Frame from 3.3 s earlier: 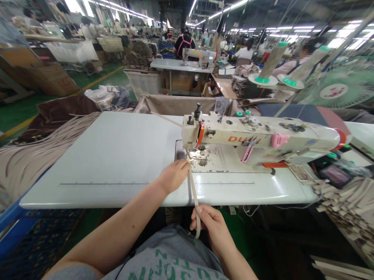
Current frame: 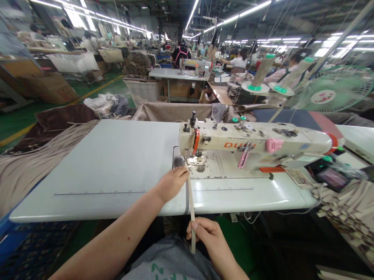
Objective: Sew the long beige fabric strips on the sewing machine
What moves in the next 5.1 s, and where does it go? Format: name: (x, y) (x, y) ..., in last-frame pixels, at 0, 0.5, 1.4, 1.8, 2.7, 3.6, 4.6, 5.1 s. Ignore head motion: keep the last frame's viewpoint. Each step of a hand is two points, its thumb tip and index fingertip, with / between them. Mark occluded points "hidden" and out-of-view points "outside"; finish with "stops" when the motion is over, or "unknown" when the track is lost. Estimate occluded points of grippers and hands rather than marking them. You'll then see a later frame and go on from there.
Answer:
right hand: (191, 220)/(188, 234) (189, 220)/(186, 235) (192, 218)/(188, 225) (193, 218)/(189, 228) (190, 220)/(187, 234) (191, 220)/(188, 227) (193, 218)/(190, 231) (191, 220)/(188, 233)

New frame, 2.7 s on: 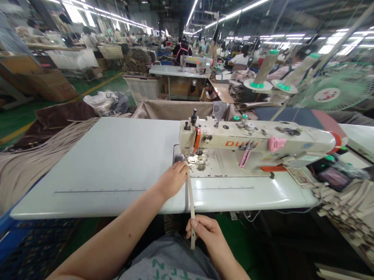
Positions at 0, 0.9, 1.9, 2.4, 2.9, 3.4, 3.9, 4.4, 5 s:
right hand: (190, 219)/(187, 233) (191, 218)/(188, 225) (193, 217)/(190, 230) (191, 219)/(188, 231) (187, 224)/(186, 227) (192, 217)/(188, 224) (193, 217)/(189, 230) (192, 217)/(189, 231) (188, 227)/(190, 240)

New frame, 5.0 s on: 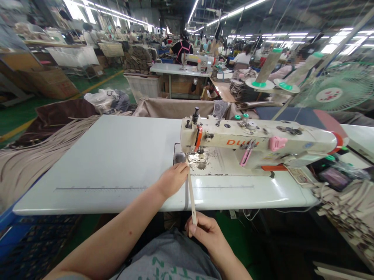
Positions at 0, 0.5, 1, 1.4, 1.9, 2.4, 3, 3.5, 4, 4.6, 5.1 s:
right hand: (189, 224)/(190, 237) (192, 216)/(188, 222) (192, 215)/(189, 225) (193, 214)/(189, 228) (193, 215)/(190, 230) (190, 222)/(189, 234) (192, 215)/(188, 223) (193, 213)/(189, 225) (193, 213)/(189, 227) (192, 219)/(190, 232) (192, 215)/(188, 220)

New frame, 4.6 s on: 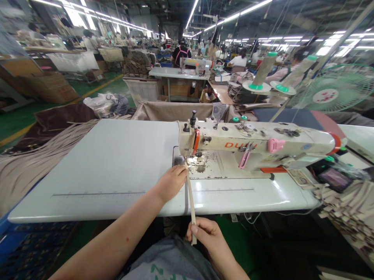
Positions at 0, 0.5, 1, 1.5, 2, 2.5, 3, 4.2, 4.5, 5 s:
right hand: (191, 224)/(189, 237) (191, 220)/(187, 225) (191, 220)/(188, 229) (192, 218)/(188, 230) (192, 219)/(188, 231) (186, 229)/(188, 236) (191, 216)/(187, 222) (192, 217)/(188, 231) (192, 215)/(188, 226) (186, 224)/(188, 233)

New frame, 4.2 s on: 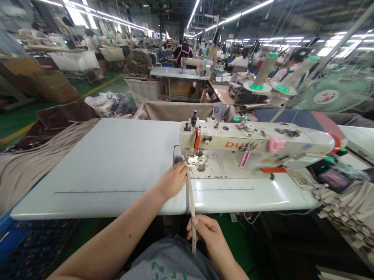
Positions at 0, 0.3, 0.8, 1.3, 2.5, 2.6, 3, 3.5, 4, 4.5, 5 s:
right hand: (192, 215)/(188, 230) (193, 213)/(189, 225) (187, 222)/(188, 231) (192, 214)/(188, 224) (192, 216)/(188, 229) (192, 214)/(188, 228) (190, 218)/(188, 227) (189, 207)/(185, 204) (191, 214)/(187, 226) stops

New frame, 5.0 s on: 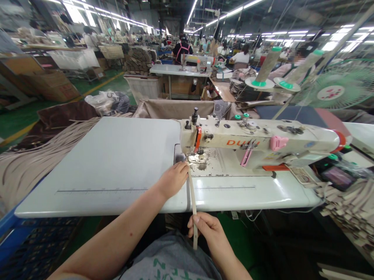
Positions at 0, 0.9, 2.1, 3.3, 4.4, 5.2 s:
right hand: (193, 214)/(189, 226) (192, 215)/(189, 222) (195, 213)/(190, 228) (191, 213)/(188, 213) (194, 213)/(190, 225) (192, 213)/(188, 223)

